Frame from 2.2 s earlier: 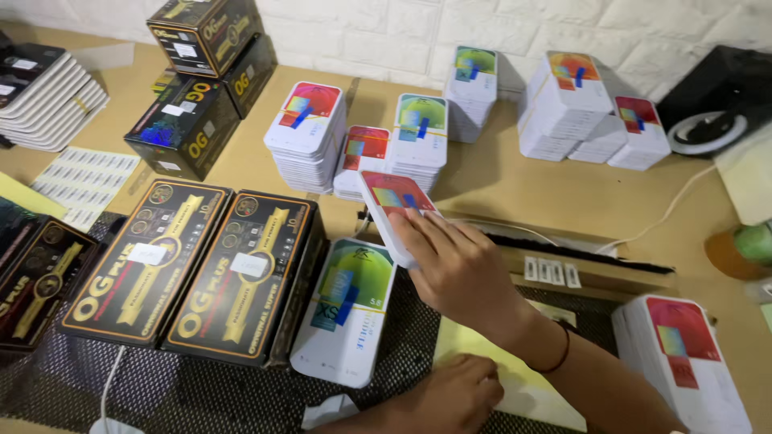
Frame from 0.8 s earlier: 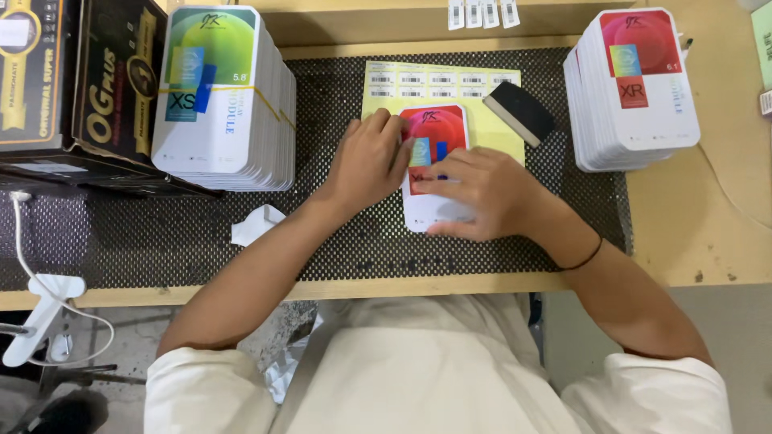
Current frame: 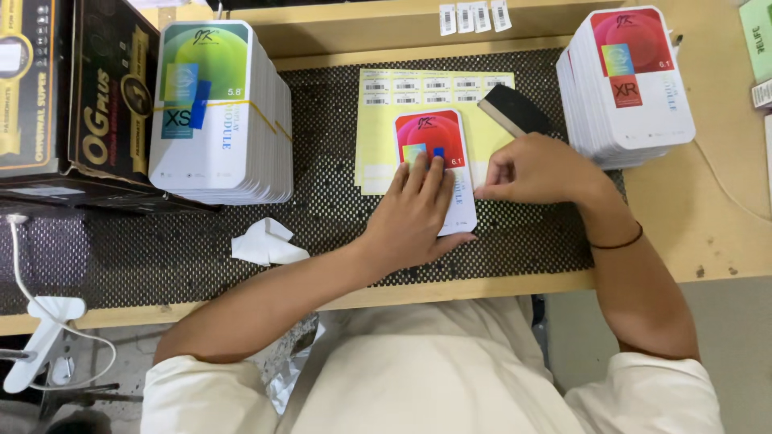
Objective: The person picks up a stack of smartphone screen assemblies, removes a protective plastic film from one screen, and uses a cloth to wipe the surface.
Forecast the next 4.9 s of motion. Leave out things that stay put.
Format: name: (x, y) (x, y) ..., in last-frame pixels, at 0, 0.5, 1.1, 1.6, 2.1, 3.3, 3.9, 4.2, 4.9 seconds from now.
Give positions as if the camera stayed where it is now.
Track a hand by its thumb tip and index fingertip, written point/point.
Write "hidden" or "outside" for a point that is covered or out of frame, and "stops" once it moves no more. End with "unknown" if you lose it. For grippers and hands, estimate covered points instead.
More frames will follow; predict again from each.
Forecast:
red and white printed box lid: (434, 171) (435, 169) (431, 170) (374, 142) (353, 157) (353, 168) stops
left hand: (474, 240)/(449, 173) (472, 235)/(452, 175) (473, 236)/(478, 187) (399, 167)/(379, 170) (330, 165)/(318, 184) (436, 247)/(421, 156) (437, 244)/(417, 142) (418, 179)/(406, 137) (406, 154)/(386, 135)
right hand: (478, 199)/(493, 195) (481, 201)/(490, 196) (481, 203)/(488, 197) (473, 182)/(480, 179) (461, 161)/(470, 163) (453, 121)/(456, 119) (456, 105)/(464, 107) (454, 112)/(454, 99) (450, 182)/(437, 164)

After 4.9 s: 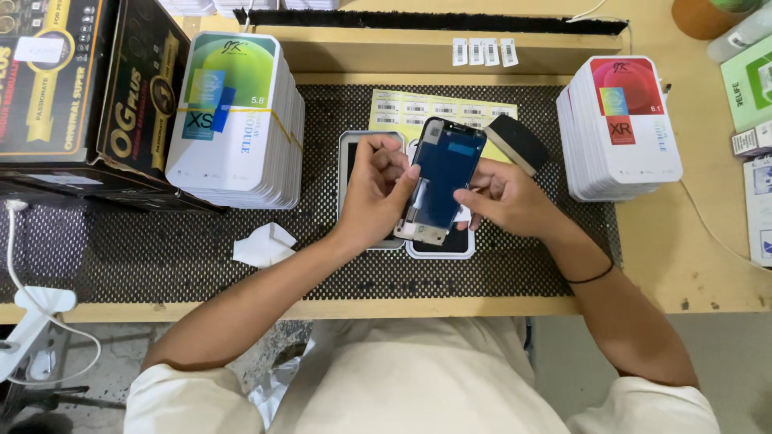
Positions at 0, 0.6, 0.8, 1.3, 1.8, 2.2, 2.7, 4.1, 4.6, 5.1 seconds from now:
smartphone screen assembly: (442, 180) (496, 155) (502, 152) (487, 162) (450, 166) (472, 157) (473, 154) (486, 145) (482, 138) (481, 141)
white instruction leaflet: hidden (433, 183) (445, 192) (446, 187) (434, 172) (422, 156) stops
left hand: (416, 169)/(398, 149) (417, 168)/(402, 150) (438, 181)/(434, 175) (427, 186)/(436, 163) (451, 201)/(428, 153) (433, 183)/(432, 187) (428, 180)/(429, 188) (427, 181)/(441, 194) (415, 178)/(418, 199) (415, 178)/(425, 181)
right hand: (456, 199)/(444, 181) (511, 147)/(496, 133) (518, 145)/(505, 134) (501, 155)/(488, 141) (462, 176)/(459, 164) (496, 160)/(488, 151) (457, 198)/(483, 133) (457, 190)/(500, 118) (456, 183)/(508, 112) (456, 180)/(498, 116)

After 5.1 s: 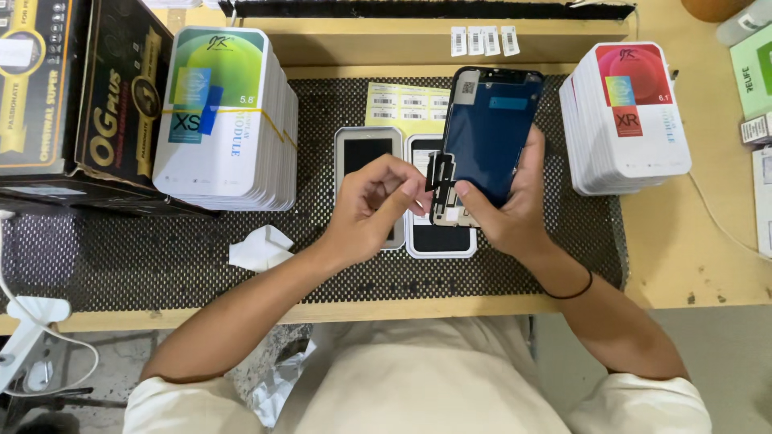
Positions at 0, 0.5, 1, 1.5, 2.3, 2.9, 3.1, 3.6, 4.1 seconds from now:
smartphone screen assembly: (485, 145) (471, 155) (470, 158) (475, 153) (473, 152) (469, 152) (472, 151) (491, 154) (507, 173)
left hand: (416, 183)/(427, 186) (435, 197)/(423, 175) (437, 204)/(421, 181) (432, 193)/(430, 179) (431, 189)/(433, 180) (431, 188)/(430, 182) (430, 189)/(432, 190) (437, 198)/(440, 198) (435, 223)/(437, 224)
right hand: (459, 183)/(501, 116) (460, 185)/(491, 124) (463, 184)/(492, 129) (455, 179)/(493, 125) (452, 188)/(494, 128) (446, 184)/(486, 126) (449, 183)/(492, 121) (454, 193)/(508, 121) (469, 222)/(538, 140)

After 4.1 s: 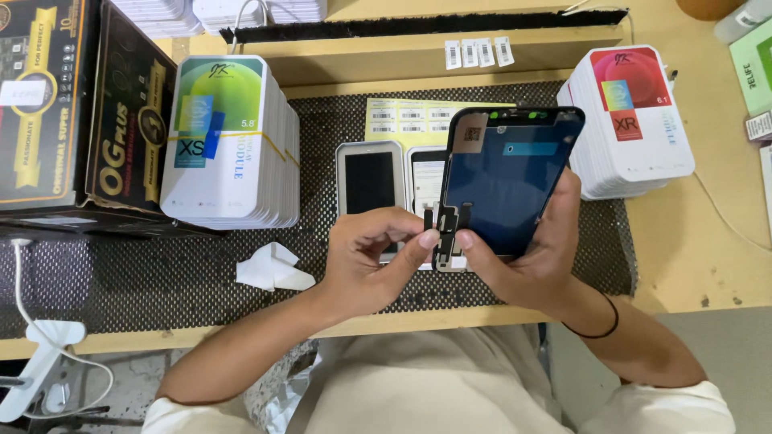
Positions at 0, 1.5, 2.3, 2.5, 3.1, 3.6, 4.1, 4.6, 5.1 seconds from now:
smartphone screen assembly: (504, 184) (495, 175) (479, 188) (480, 191) (473, 195) (491, 179) (489, 181) (487, 178) (476, 182)
left hand: (435, 236)/(437, 237) (434, 222)/(438, 223) (435, 231)/(415, 207) (439, 231)/(443, 217) (451, 258)/(431, 220) (426, 215)/(424, 222) (424, 211)/(431, 224) (431, 220)/(430, 225) (433, 220)/(423, 202)
right hand: (469, 233)/(533, 151) (470, 217)/(521, 143) (453, 228)/(497, 158) (460, 227)/(498, 162) (477, 232)/(512, 169) (486, 225)/(511, 156) (492, 219)/(520, 142) (486, 219)/(515, 144) (478, 221)/(506, 149)

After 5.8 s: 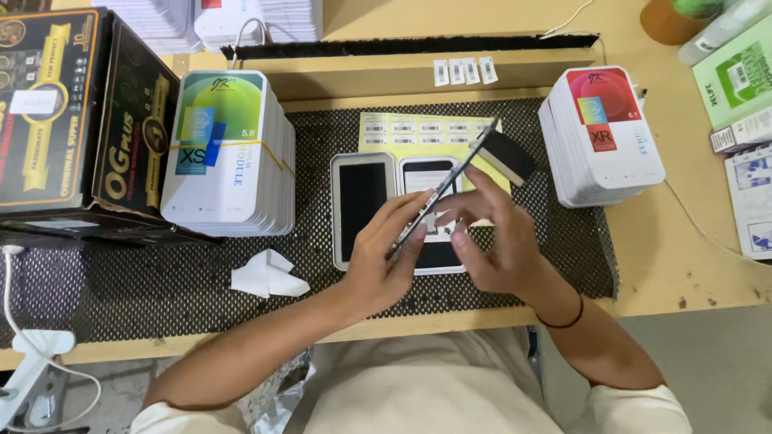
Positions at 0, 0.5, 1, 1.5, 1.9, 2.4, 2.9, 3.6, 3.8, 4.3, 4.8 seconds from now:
smartphone screen assembly: (444, 188) (452, 193) (450, 207) (453, 213) (413, 162) (423, 157) (411, 153) (432, 169) stops
clear protective plastic film: hidden (452, 193) (451, 206) (455, 210) (449, 184) (481, 189) (472, 188) (468, 198) (470, 199) (472, 199) (475, 203)
left hand: (422, 225)/(434, 192) (446, 257)/(448, 254) (454, 270)/(454, 234) (456, 270)/(455, 234) (426, 230)/(399, 180) (428, 248)/(389, 164) (428, 243)/(375, 156) (436, 258)/(401, 174) stops
right hand: (456, 234)/(471, 168) (492, 169)/(494, 124) (468, 142)/(464, 136) (476, 154)/(474, 157) (499, 157)/(508, 161) (528, 169)/(535, 153) (527, 149)/(514, 146) (506, 144)/(505, 147) (504, 145)/(503, 148) (508, 149)/(504, 152) (514, 156)/(510, 159)

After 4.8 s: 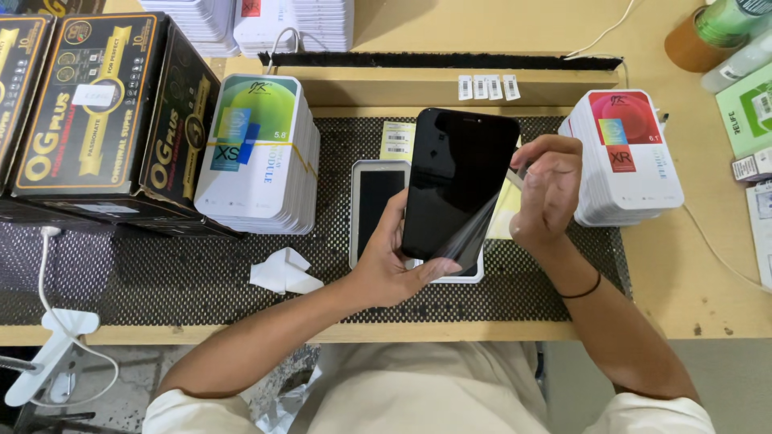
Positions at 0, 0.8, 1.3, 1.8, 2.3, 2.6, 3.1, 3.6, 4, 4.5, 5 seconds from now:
smartphone screen assembly: (457, 184) (451, 180) (442, 172) (418, 151) (407, 141) (400, 138) (386, 128) (401, 135) (412, 150) (408, 144) (399, 134)
clear protective plastic film: (496, 215) (495, 213) (494, 216) (472, 225) (419, 273) (412, 272) (406, 266) (464, 218) (469, 196) (463, 215) (419, 269)
left hand: (449, 266)/(426, 185) (447, 259)/(421, 177) (441, 255)/(411, 173) (433, 234)/(389, 151) (417, 223)/(372, 150) (418, 221)/(370, 149) (416, 212)/(361, 139) (421, 211)/(372, 138) (427, 221)/(381, 142) (425, 218)/(375, 141) (420, 211)/(368, 134)
right hand: (537, 171)/(533, 174) (539, 179)/(536, 178) (540, 183)/(538, 179) (520, 237)/(530, 229) (399, 334)/(394, 335) (393, 326)/(377, 331) (396, 321)/(384, 319) (525, 220)/(527, 210) (535, 183)/(530, 186) (541, 215)/(542, 193) (403, 332)/(396, 344)

